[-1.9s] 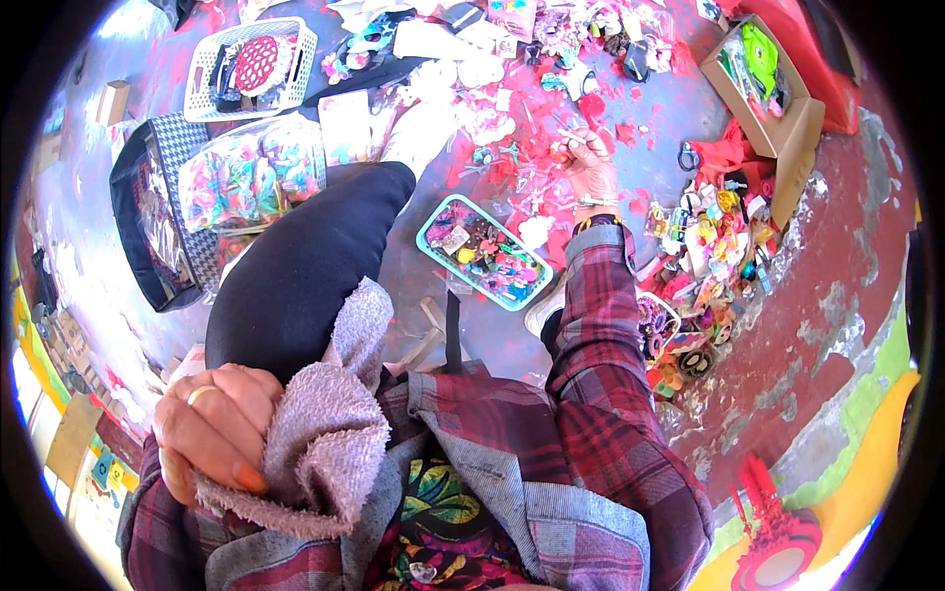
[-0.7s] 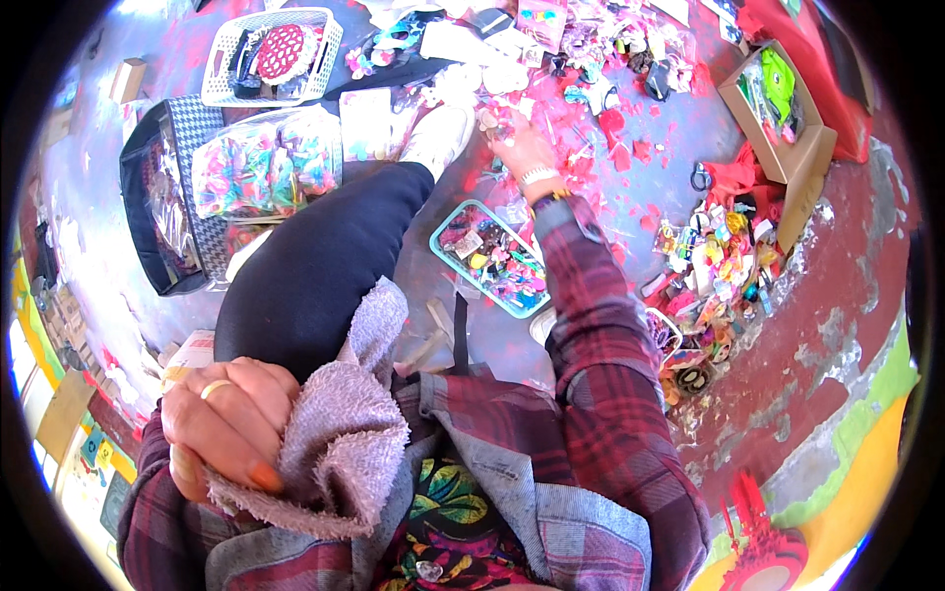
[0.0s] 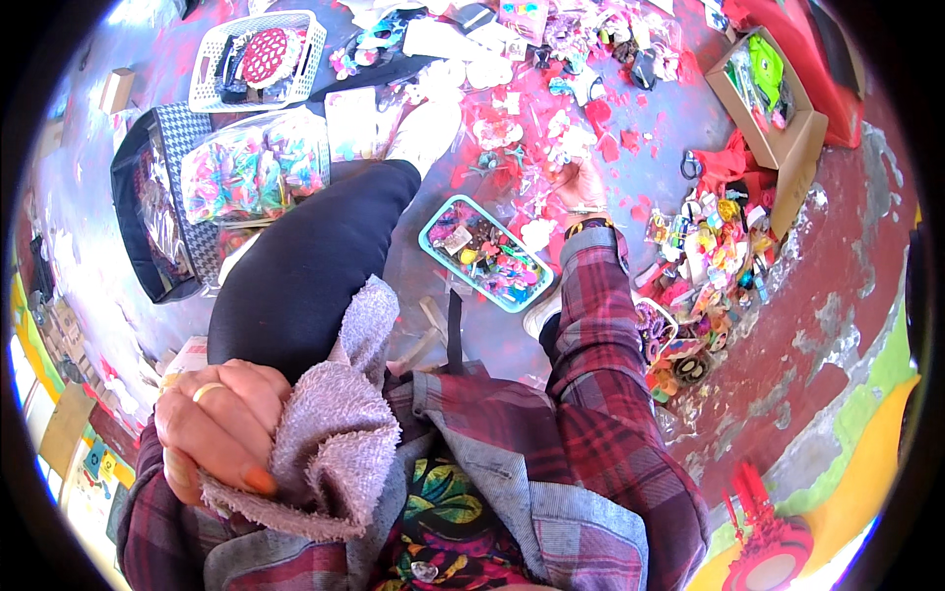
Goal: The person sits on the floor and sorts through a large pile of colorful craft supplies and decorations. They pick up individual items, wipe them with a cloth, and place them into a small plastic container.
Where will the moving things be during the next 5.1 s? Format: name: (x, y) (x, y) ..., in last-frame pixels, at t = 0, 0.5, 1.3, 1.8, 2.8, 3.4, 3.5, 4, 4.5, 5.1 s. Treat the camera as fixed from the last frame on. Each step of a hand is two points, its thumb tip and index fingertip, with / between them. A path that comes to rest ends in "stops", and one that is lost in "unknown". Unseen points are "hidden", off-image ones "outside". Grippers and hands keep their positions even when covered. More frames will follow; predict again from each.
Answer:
lilac terry cloth: (334, 440) (353, 448) (319, 430) (314, 428) (327, 434) (333, 434) (332, 435) (340, 439) (341, 438) (347, 448)
small pink and white wrapper: (571, 142) (718, 243) hidden hidden hidden hidden hidden hidden hidden hidden
white flower-like decoration: (498, 131) (498, 131) (498, 131) (498, 131) (498, 131) (498, 131) (498, 131) (498, 131) (520, 178) (574, 167)
left hand: (197, 494)/(255, 481) (213, 487)/(270, 492) (187, 485)/(245, 473) (173, 486)/(239, 474) (186, 490)/(250, 478) (182, 489)/(251, 482) (182, 489)/(251, 484) (190, 491)/(260, 485) (188, 500)/(260, 487) (189, 511)/(263, 494)
right hand: (572, 153)/(568, 141) (698, 248)/(697, 242) (487, 123)/(494, 108) (572, 138)/(570, 138) (501, 236)/(494, 235) (525, 173)/(533, 165) (545, 178)/(551, 170) (529, 182)/(536, 168) (527, 183)/(538, 169) (587, 173)/(590, 177)

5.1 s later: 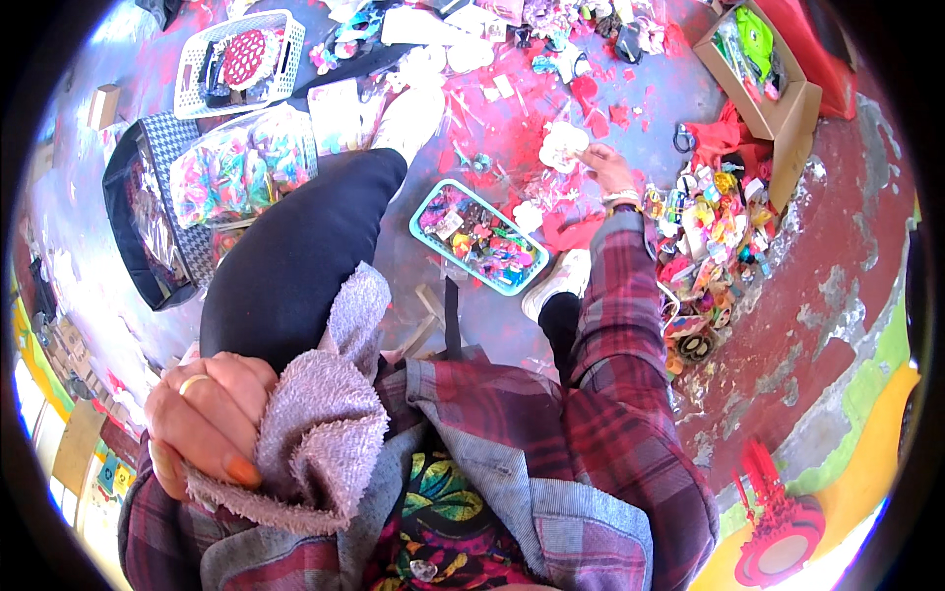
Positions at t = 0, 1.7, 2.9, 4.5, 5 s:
lilac terry cloth: (322, 428) (286, 424) (314, 423) stops
left hand: (171, 491)/(240, 474) (158, 450)/(230, 463) (165, 468)/(238, 471) (167, 467)/(233, 467) (172, 465)/(237, 469)
right hand: (579, 152)/(582, 156) (728, 272)/(731, 267) (535, 176)/(534, 167) (601, 191)/(593, 194) (513, 151)/(514, 151)

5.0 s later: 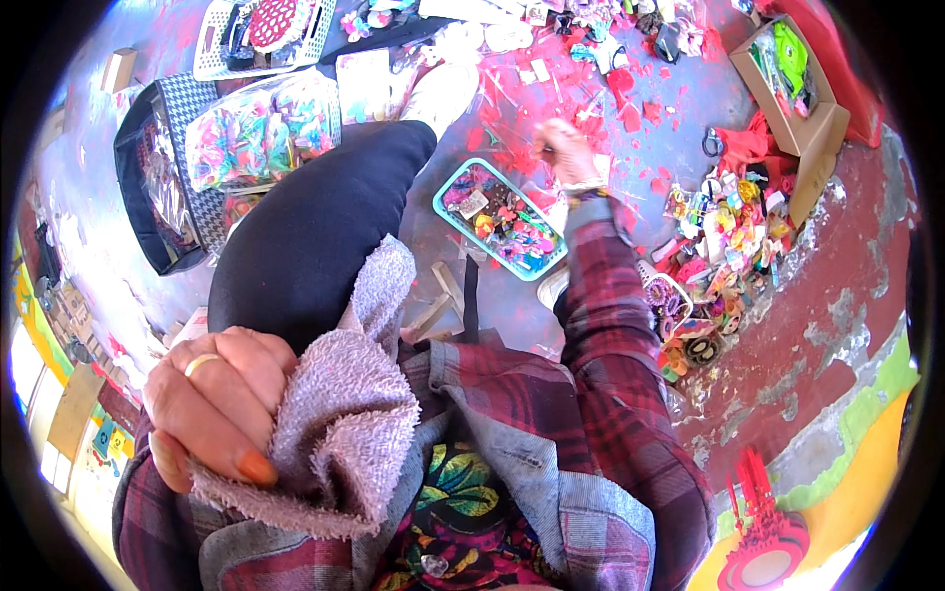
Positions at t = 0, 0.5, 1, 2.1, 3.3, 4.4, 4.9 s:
lilac terry cloth: (345, 420) (333, 418) (350, 430) (331, 391) (346, 407) (348, 399) (351, 390)
red pom-pom hair tie: hidden hidden hidden (604, 69) (654, 107) (654, 107) (663, 121)
small teal hair clip: (495, 143) (495, 135) (541, 183) hidden hidden hidden hidden
small clear plastic packet: hidden hidden hidden (600, 54) (617, 113) hidden hidden
left hand: (180, 469)/(255, 470) (177, 471)/(246, 467) (178, 459)/(253, 474) (187, 444)/(238, 450) (182, 444)/(251, 458) (219, 473)/(259, 454) (205, 473)/(257, 454)
right hand: (539, 133)/(541, 133) (496, 138)/(500, 135) (545, 160)/(529, 168) (585, 84)/(598, 67) (636, 126)/(640, 124) (751, 234)/(757, 234) (649, 123)/(662, 119)

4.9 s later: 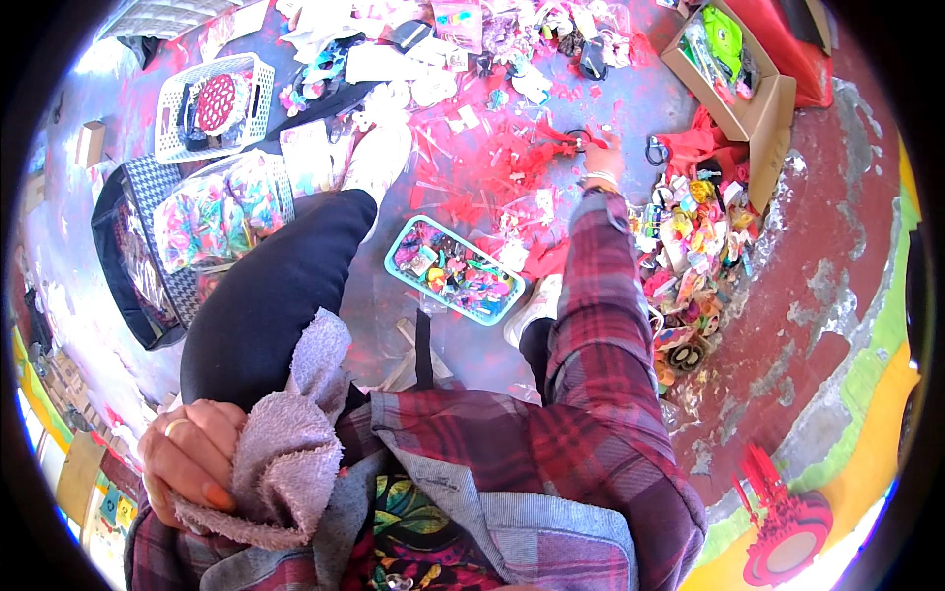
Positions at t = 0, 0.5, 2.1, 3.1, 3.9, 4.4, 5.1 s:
lilac terry cloth: (289, 455) (305, 475) (398, 497) (490, 499) (491, 551) (586, 468) (590, 465)
red pom-pom hair tie: (579, 143) (614, 211) hidden outside outside outside outside
left hand: (185, 522)/(222, 508) (197, 507)/(229, 509) (332, 508)/(400, 437) (417, 558)/(451, 525) (483, 508)/(513, 481) (469, 495)/(493, 473) (440, 455)/(512, 432)
right hand: (583, 143)/(596, 135) (613, 185)/(616, 159) (592, 425)/(634, 346) (554, 507)/(553, 497) (478, 554)/(487, 547) (626, 465)/(654, 468) (631, 487)/(650, 452)

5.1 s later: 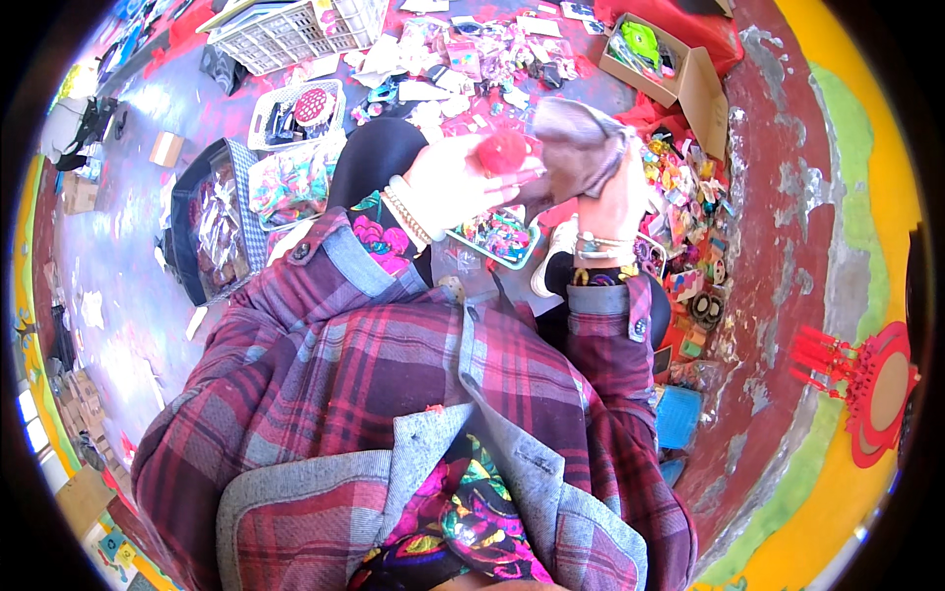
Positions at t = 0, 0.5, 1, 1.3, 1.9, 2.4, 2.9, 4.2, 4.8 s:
lilac terry cloth: (576, 148) (500, 224) (485, 223) (477, 223) (466, 223) (459, 215) (449, 183) (305, 108) (326, 126)
red pom-pom hair tie: (503, 152) (507, 192) (484, 141) (497, 143) (660, 317) (640, 291) hidden hidden hidden
crumpled white wrapper: hidden hidden hidden hidden hidden hidden hidden (451, 106) (469, 133)
left hand: (483, 134)/(524, 145) (514, 176)/(516, 185) (476, 135)/(483, 118) (479, 136)/(490, 124) (494, 156)/(496, 180) (481, 151)/(483, 173) (443, 117)/(460, 137) (260, 107)/(279, 111) (285, 113)/(300, 128)
right hand: (607, 147)/(608, 134) (541, 150)/(531, 148) (501, 135)/(490, 123) (497, 160)/(508, 158) (655, 312)/(655, 308) (648, 309)/(648, 302) (677, 275)/(677, 267) (421, 133)/(418, 115) (482, 134)/(478, 128)

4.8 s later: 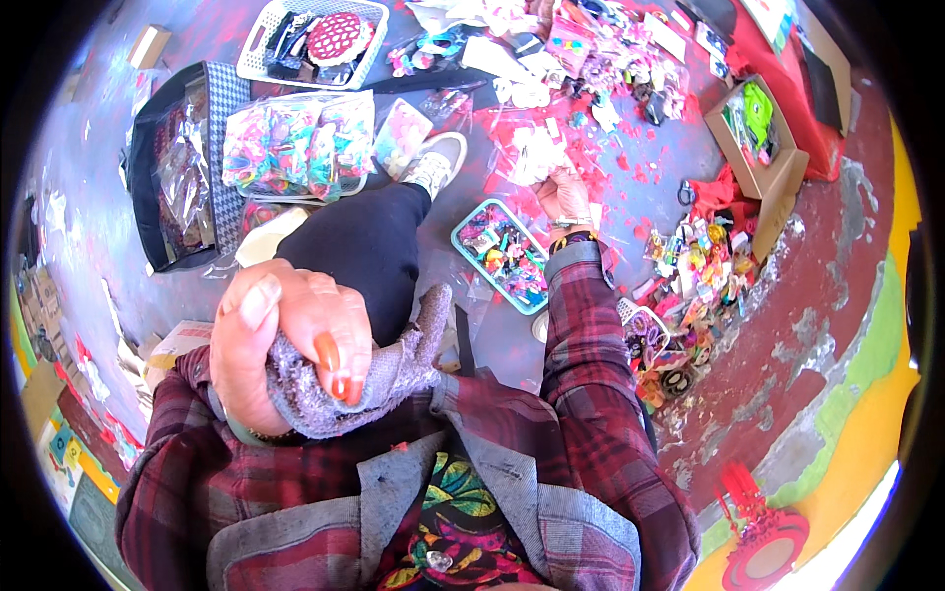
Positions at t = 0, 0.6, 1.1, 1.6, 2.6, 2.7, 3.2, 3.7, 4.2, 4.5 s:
lilac terry cloth: (369, 384) (404, 391) (367, 327) (372, 284) (426, 331) (417, 331) (373, 298) (342, 284) (351, 260) (384, 282)
flat colorful packet with white back: (402, 136) (402, 136) (402, 136) (402, 136) (402, 136) (402, 136) (402, 135) (487, 124) (401, 130) (541, 128)
crumpled white wrapper: (537, 154) (701, 268) hidden hidden hidden hidden hidden hidden hidden hidden
clear wrapper with red scrap: hidden (507, 133) (507, 133) (510, 136) (745, 115) hidden hidden hidden hidden hidden
left hand: (253, 287)/(301, 356) (278, 327)/(332, 384) (222, 302)/(278, 359) (218, 270)/(274, 329) (282, 310)/(343, 370) (282, 309)/(342, 367) (257, 307)/(304, 355) (258, 300)/(304, 350) (251, 285)/(299, 337) (275, 286)/(320, 344)
right hand: (553, 162)/(551, 152) (685, 288)/(689, 278) (540, 129)/(541, 121) (529, 139)/(532, 140) (720, 136)/(723, 130) (761, 122)/(767, 112) (416, 128)/(430, 129) (521, 132)/(517, 129) (427, 123)/(434, 118) (568, 144)/(563, 134)

